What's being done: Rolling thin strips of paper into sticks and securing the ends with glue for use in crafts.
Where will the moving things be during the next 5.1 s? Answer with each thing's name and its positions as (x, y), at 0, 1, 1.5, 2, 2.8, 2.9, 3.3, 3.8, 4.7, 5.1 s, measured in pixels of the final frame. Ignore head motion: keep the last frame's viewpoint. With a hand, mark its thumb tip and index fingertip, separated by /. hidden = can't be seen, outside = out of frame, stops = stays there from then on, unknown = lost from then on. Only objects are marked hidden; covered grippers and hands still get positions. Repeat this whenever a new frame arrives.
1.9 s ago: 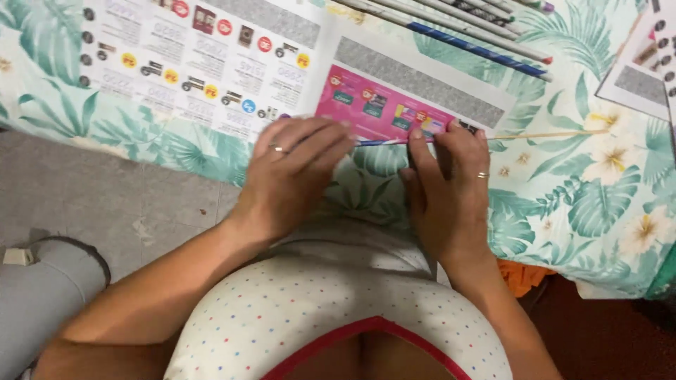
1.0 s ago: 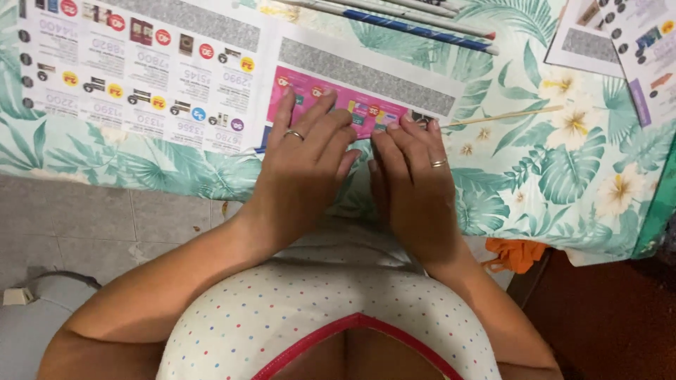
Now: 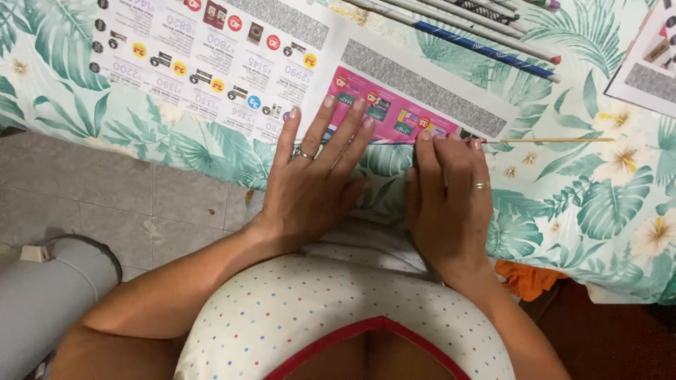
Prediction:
printed flyer paper strip: (304, 76) (299, 60) (282, 73) (322, 90) (299, 84) (297, 84) (294, 71) (293, 65) (283, 49) (276, 46)
thin wooden skewer: (515, 140) (532, 114) (531, 132) (565, 200) (538, 181) (539, 182) (536, 173) (550, 165) (565, 155) (571, 157)
left hand: (367, 180)/(372, 119) (358, 112)/(327, 51) (365, 120)/(335, 53) (391, 162)/(383, 92) (388, 130)/(380, 58) (390, 127)/(381, 55) (398, 111)/(382, 35) (403, 93)/(384, 17) (400, 68)/outside (406, 81)/outside
right hand: (414, 166)/(421, 135) (406, 151)/(414, 115) (427, 114)/(420, 123) (450, 195)/(444, 175) (425, 194)/(438, 162) (421, 194)/(439, 160) (420, 192)/(435, 156) (406, 187)/(433, 143) (397, 175)/(429, 133) (399, 169)/(431, 129)

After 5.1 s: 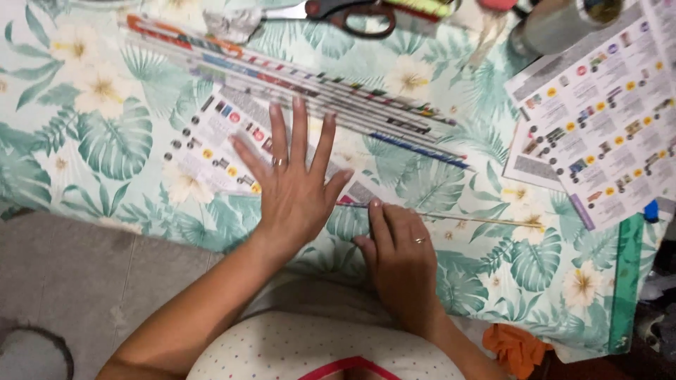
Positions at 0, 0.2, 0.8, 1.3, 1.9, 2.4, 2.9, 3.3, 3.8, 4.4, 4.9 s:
printed flyer paper strip: (260, 150) (273, 159) (274, 157) (263, 148) (244, 157) (180, 137) (190, 123) (175, 125) (182, 125) (188, 138) (191, 129)
thin wooden skewer: (470, 220) (473, 218) (475, 209) (466, 210) (452, 227) (458, 252) hidden hidden hidden hidden hidden
left hand: (354, 169)/(332, 117) (345, 218)/(351, 174) (345, 218)/(341, 168) (350, 208)/(340, 155) (315, 209)/(304, 189) (238, 169)/(236, 174) (239, 176)/(228, 175) (216, 156)/(204, 169) (210, 157)/(201, 168) (213, 172)/(208, 168) (210, 153)/(203, 139)
right hand: (354, 234)/(374, 203) (351, 237)/(373, 203) (349, 232)/(370, 199) (371, 204)/(365, 190) (357, 206)/(354, 200) (372, 217)/(373, 211) (366, 241)/(360, 242) (384, 244)/(393, 236) (393, 238)/(396, 243) (380, 257)/(380, 267) (370, 260)/(381, 239)

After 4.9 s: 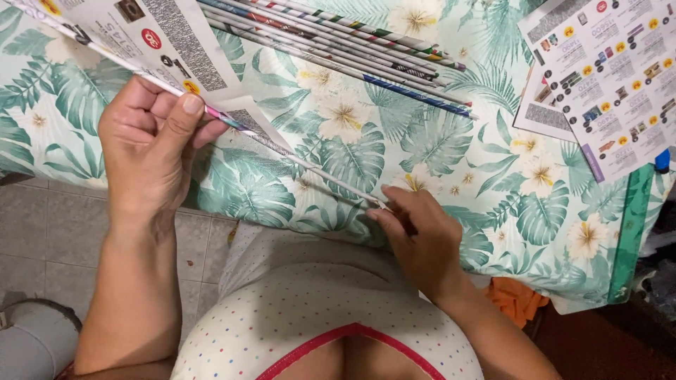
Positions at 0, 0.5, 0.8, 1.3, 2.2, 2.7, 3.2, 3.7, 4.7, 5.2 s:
printed flyer paper strip: (174, 69) (183, 70) (191, 77) (206, 64) (252, 63) (263, 81) (260, 77) (266, 76) (285, 99) (290, 106)
left hand: (198, 97)/(189, 82) (203, 106)/(201, 83) (209, 114)/(205, 82) (227, 104)/(220, 86) (282, 135)/(276, 130) (265, 123)/(258, 124) (273, 124)/(262, 129) (273, 121)/(263, 125) (267, 118)/(258, 120) (267, 118)/(259, 120)
right hand: (373, 215)/(385, 192) (385, 202)/(379, 204) (376, 218)/(372, 231) (352, 203)/(373, 181) (358, 218)/(363, 196) (374, 220)/(370, 206) (383, 217)/(377, 198) (385, 217)/(382, 201) (382, 219)/(385, 198) (388, 215)/(381, 206)

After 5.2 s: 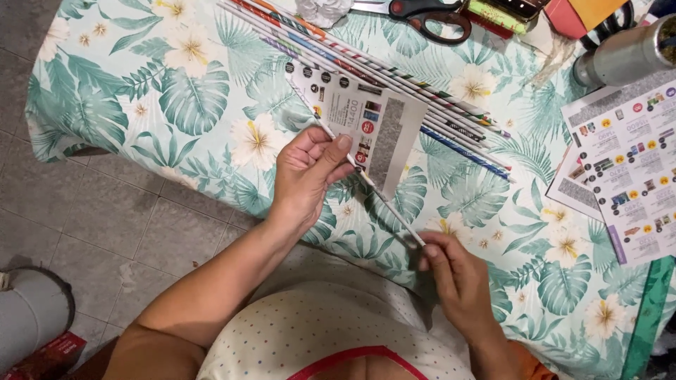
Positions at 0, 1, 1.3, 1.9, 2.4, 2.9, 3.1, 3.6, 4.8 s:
printed flyer paper strip: (361, 137) (356, 140) (361, 146) (364, 153) (360, 154) (332, 141) (336, 145) stops
left hand: (344, 144)/(337, 144) (338, 140)/(323, 141) (345, 141)/(330, 144) (347, 143)/(334, 145) (341, 143)/(330, 147) (318, 129)/(309, 134) (318, 127)/(310, 134) (318, 131)/(307, 135) (325, 135)/(317, 142)
right hand: (425, 250)/(419, 241) (424, 239)/(433, 223) (433, 241)/(432, 233) (436, 238)/(432, 229) (427, 233)/(431, 223) (418, 160)/(421, 147) outside outside (340, 211)/(347, 139)

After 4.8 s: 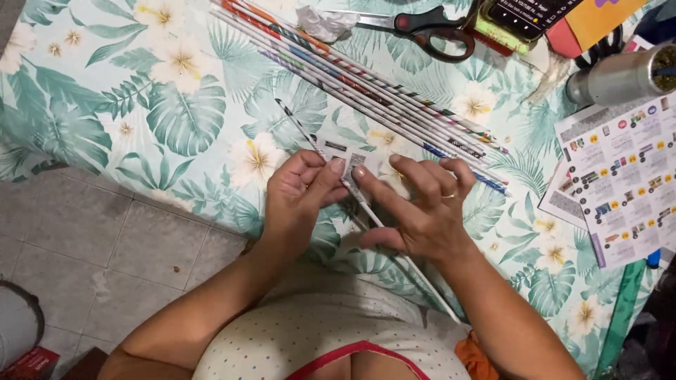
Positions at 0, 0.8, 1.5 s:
printed flyer paper strip: (351, 179) (358, 193) (347, 194)
right hand: (358, 248)/(363, 173) (393, 213)/(378, 151) (425, 11)/outside

